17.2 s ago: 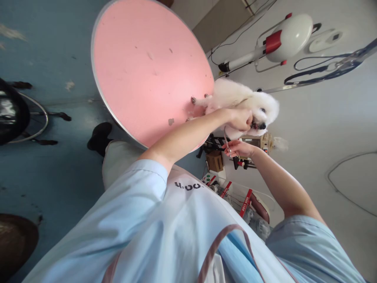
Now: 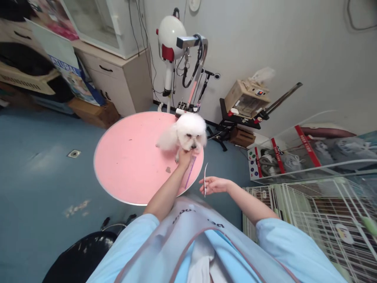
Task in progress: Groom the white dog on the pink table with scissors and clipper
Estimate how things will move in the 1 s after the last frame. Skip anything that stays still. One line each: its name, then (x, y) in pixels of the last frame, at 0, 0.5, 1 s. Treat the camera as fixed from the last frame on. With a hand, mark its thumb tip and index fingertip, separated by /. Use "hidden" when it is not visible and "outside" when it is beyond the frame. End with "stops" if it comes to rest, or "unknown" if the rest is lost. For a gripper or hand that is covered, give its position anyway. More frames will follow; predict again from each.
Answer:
curved metal grooming scissors: (205, 181) (201, 157) (197, 152)
small fluffy white dog: (186, 134) (178, 130) (171, 132)
left hand: (194, 149)/(193, 148) (181, 140)/(180, 145) (180, 140)/(177, 145)
right hand: (205, 188)/(201, 184) (205, 163)/(202, 165) (202, 157)/(200, 159)

